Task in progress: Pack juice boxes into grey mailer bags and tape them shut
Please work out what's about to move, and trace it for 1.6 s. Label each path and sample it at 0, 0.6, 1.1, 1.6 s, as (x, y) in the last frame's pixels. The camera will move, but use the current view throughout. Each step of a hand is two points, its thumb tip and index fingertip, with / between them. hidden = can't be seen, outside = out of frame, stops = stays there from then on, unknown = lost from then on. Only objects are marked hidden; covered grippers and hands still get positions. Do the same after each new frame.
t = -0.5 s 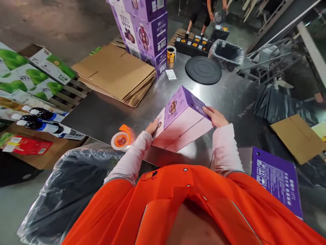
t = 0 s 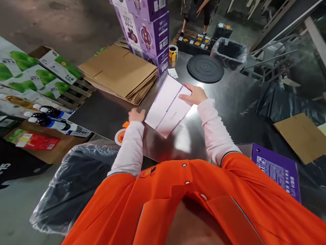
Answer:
orange tape dispenser: (123, 135) (135, 124) (154, 139) hidden
left hand: (144, 113)/(137, 112) (140, 128)/(133, 121) (155, 138)/(152, 136) unknown
right hand: (179, 98)/(181, 84) (175, 95)/(179, 83) (177, 96)/(183, 90) (161, 113)/(165, 95)

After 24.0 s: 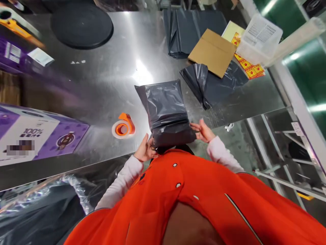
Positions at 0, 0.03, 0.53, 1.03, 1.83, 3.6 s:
left hand: (152, 132)/(158, 137) (152, 135)/(155, 137) (152, 155)/(157, 147) (176, 137)/(178, 130) (196, 147)/(197, 145) unknown

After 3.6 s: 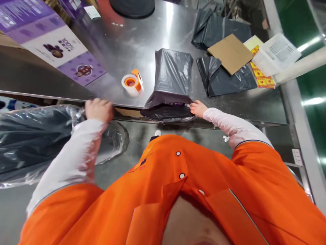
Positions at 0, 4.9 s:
grey mailer bag: (172, 83) (172, 90)
right hand: (192, 111)/(193, 115) (195, 84)/(191, 82)

